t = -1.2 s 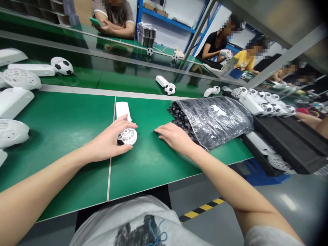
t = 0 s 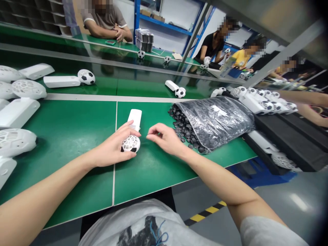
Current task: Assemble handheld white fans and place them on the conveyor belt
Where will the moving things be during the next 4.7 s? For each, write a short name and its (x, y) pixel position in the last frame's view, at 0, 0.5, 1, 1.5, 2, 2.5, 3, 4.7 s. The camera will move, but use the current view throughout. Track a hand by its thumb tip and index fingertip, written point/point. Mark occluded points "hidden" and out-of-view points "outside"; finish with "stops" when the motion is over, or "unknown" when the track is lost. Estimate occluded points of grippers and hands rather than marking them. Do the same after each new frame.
white handheld fan: (133, 131) (133, 130) (138, 133) (141, 131) (141, 130) (140, 129) (140, 128) (181, 96)
black pentagon piece: (134, 150) (120, 142) hidden hidden hidden hidden hidden hidden
black pentagon piece: hidden (162, 132) (136, 143) (133, 145) (135, 143) (135, 143) (134, 143) hidden
left hand: (135, 152)/(141, 139) (134, 150)/(134, 130) (134, 151)/(138, 132) (138, 150)/(138, 134) (137, 146)/(138, 133) stops
right hand: (148, 137)/(150, 136) (160, 135)/(160, 134) (137, 142)/(136, 147) (135, 145)/(135, 144) (136, 144)/(137, 139) (136, 144)/(138, 139) (136, 143)/(140, 140) (179, 125)/(178, 127)

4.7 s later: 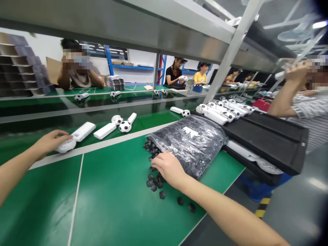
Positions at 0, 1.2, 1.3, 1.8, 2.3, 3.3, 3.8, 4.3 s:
white handheld fan: hidden (83, 233) (81, 234) (78, 245) (95, 225) (87, 222) (83, 229) (79, 230)
black pentagon piece: hidden (139, 206) (135, 210) (112, 233) (115, 223) (103, 231) (102, 232) (100, 235)
black pentagon piece: hidden hidden hidden hidden hidden hidden (133, 228) (114, 238)
right hand: (153, 164)/(153, 167) (139, 210)/(134, 205) (137, 214)/(128, 209) (116, 230)/(115, 233) (137, 216)/(142, 209) (125, 241)/outside (135, 230)/(132, 231) (116, 238)/(124, 235)

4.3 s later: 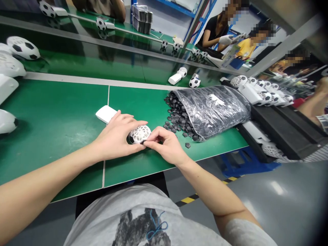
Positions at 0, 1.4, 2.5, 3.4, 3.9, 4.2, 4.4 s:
white handheld fan: (124, 125) (131, 126) (137, 126) (117, 132) (88, 136) (98, 126) (116, 123)
black pentagon piece: (143, 142) (122, 145) hidden hidden hidden hidden hidden
black pentagon piece: hidden hidden (176, 138) (101, 95) (101, 94) (120, 86) (126, 108)
left hand: (147, 146)/(147, 124) (128, 149)/(144, 132) (142, 146)/(143, 137) (106, 153)/(122, 136) (79, 168)/(100, 143) (90, 153)/(110, 133) (106, 146)/(123, 128)
right hand: (145, 143)/(150, 143) (144, 147)/(141, 147) (175, 139)/(173, 137) (149, 120)/(146, 119) (107, 98)/(107, 101) (129, 95)/(125, 96) (138, 113)/(133, 112)

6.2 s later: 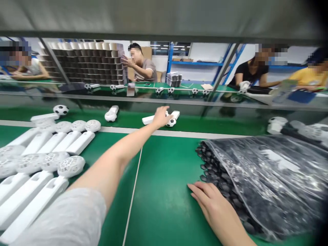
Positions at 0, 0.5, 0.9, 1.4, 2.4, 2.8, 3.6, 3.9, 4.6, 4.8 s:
white handheld fan: (112, 113) (122, 119) (138, 179) (144, 201) (145, 194) (144, 191) (142, 190) (142, 189) (152, 186) (155, 187)
black pentagon piece: hidden hidden (180, 203) (165, 213) (159, 202) (154, 204) (150, 203) (151, 203) hidden hidden
black pentagon piece: hidden hidden hidden hidden hidden (205, 209) (163, 213) (163, 213) (154, 210) (151, 210)
left hand: (168, 114)/(166, 107) (125, 129)/(127, 120) (139, 198)/(155, 179) (167, 213)/(170, 176) (156, 197)/(168, 180) (149, 193)/(169, 185) (166, 219)/(167, 184) (167, 217)/(165, 187) (165, 224)/(169, 187) (162, 222)/(169, 190)
right hand: (195, 196)/(189, 187) (195, 192)/(189, 190) (182, 205)/(178, 203) (169, 211)/(167, 211) (206, 208)/(202, 204) (205, 210)/(204, 210) (166, 217)/(169, 218) (164, 217)/(172, 209) (200, 186)/(198, 185) (208, 190)/(201, 189)

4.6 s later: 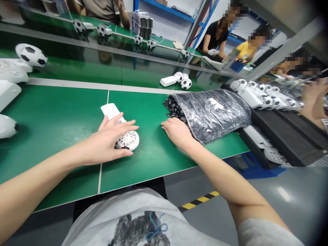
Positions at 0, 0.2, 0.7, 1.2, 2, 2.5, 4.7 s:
white handheld fan: (120, 127) (122, 127) (125, 129) (124, 129) (127, 128) hidden (145, 75)
black pentagon piece: hidden hidden (155, 133) (134, 147) (127, 145) hidden hidden
black pentagon piece: hidden hidden hidden hidden (170, 135) (141, 146) hidden
left hand: (136, 153)/(139, 130) (133, 153)/(139, 132) (129, 151)/(139, 135) (132, 150)/(140, 140) (132, 151)/(133, 132) unknown
right hand: (164, 127)/(163, 128) (170, 129)/(165, 130) (157, 132)/(153, 130) (135, 146)/(138, 142) (173, 137)/(170, 135) (145, 144)/(142, 146) (168, 128)/(166, 124)

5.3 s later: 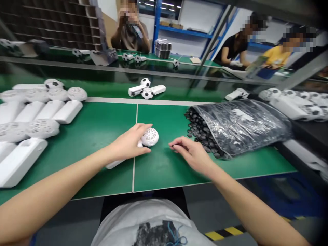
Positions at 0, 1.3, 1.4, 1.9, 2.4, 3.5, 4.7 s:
white handheld fan: (133, 148) (144, 139) (145, 136) (142, 135) (142, 134) (143, 133) (151, 132)
black pentagon piece: (172, 147) (152, 148) (149, 148) (148, 147) (149, 148) (148, 147) hidden
black pentagon piece: hidden hidden hidden (158, 150) (159, 149) (157, 148) (145, 150)
left hand: (148, 150)/(150, 126) (147, 142)/(163, 133) (145, 141)/(164, 135) (163, 155)/(159, 134) (161, 151)/(159, 134) (162, 147)/(159, 134) (150, 155)/(160, 138)
right hand: (175, 146)/(171, 146) (190, 135)/(189, 135) (189, 134)/(186, 134) (162, 149)/(159, 152) (161, 148)/(157, 134) (157, 146)/(157, 134) (179, 135)/(179, 134)

